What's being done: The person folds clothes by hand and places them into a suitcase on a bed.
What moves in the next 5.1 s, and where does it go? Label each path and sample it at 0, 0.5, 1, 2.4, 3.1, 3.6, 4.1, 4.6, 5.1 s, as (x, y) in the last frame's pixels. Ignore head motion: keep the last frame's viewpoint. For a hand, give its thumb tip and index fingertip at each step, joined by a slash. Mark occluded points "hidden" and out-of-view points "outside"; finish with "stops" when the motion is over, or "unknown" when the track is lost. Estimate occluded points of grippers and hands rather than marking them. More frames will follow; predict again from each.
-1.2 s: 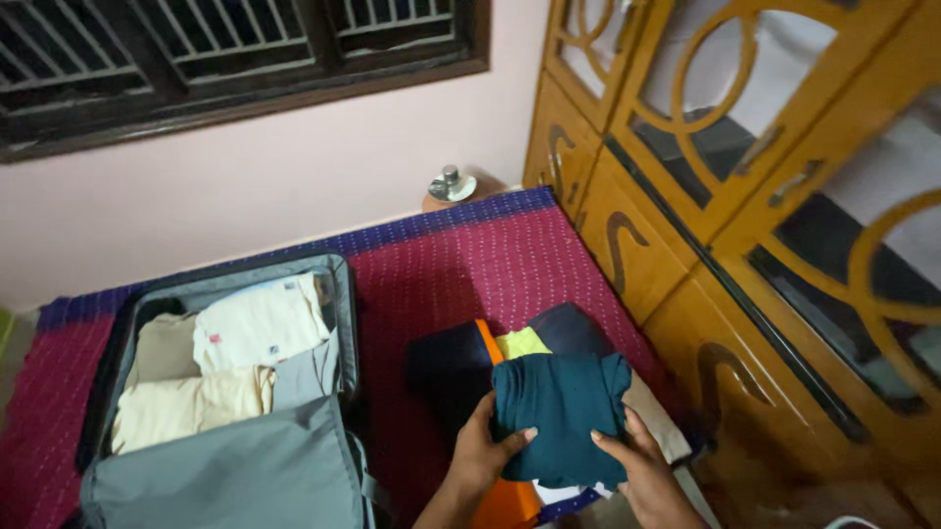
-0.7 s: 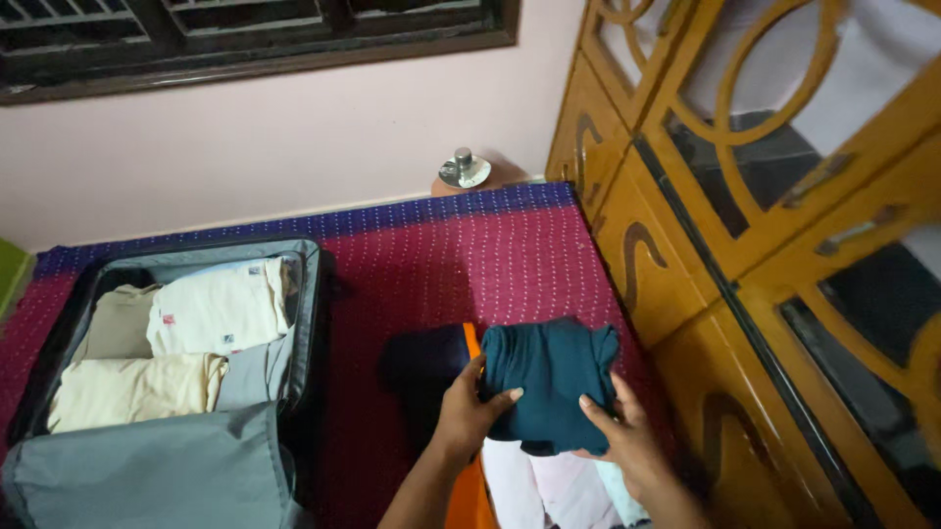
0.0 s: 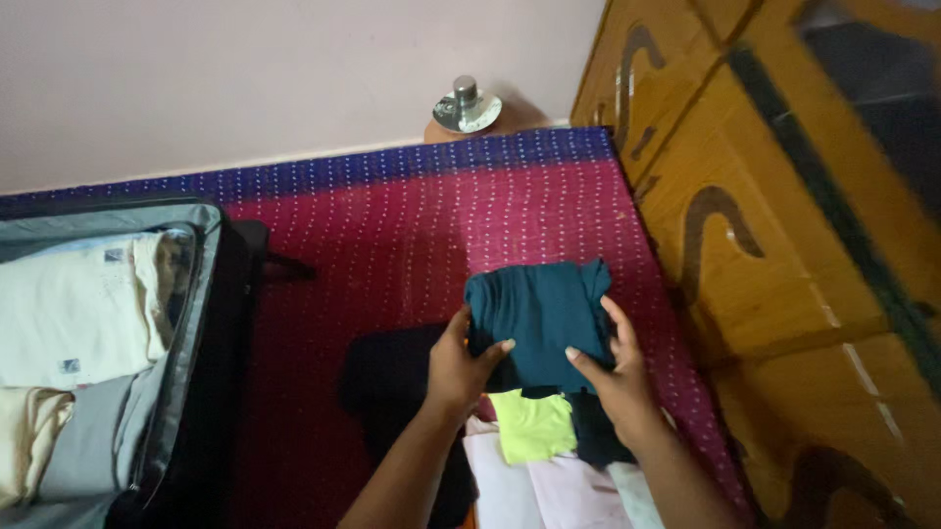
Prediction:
folded dark teal garment: (538, 326) (533, 299) stops
left hand: (511, 345)/(471, 306) (522, 324)/(495, 278) (525, 327)/(504, 287) (518, 340)/(486, 305) (538, 337)/(482, 272) (521, 345)/(450, 263) (505, 465)/(416, 358) outside/(397, 462) outside/(331, 505)
right hand: (571, 357)/(601, 304) (552, 320)/(562, 283) (548, 320)/(559, 284) (566, 349)/(592, 307) (622, 334)/(670, 267) (663, 355)/(722, 260) (680, 430)/(766, 309) outside/(736, 415) outside/(680, 455)

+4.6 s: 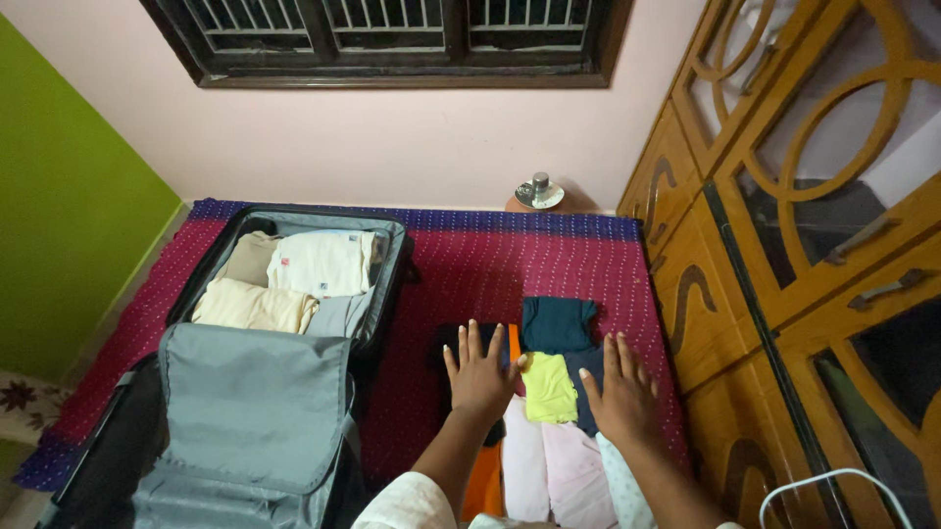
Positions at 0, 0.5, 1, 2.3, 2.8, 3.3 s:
left hand: (524, 360)/(497, 326) (505, 363)/(479, 328) (447, 391)/(428, 350) (341, 474)/(308, 433) (267, 527)/(225, 495) outside/(140, 516)
right hand: (584, 373)/(612, 336) (558, 376)/(586, 335) (510, 405)/(549, 370) (404, 464)/(438, 409) (336, 506)/(359, 440) (240, 525)/(262, 456)

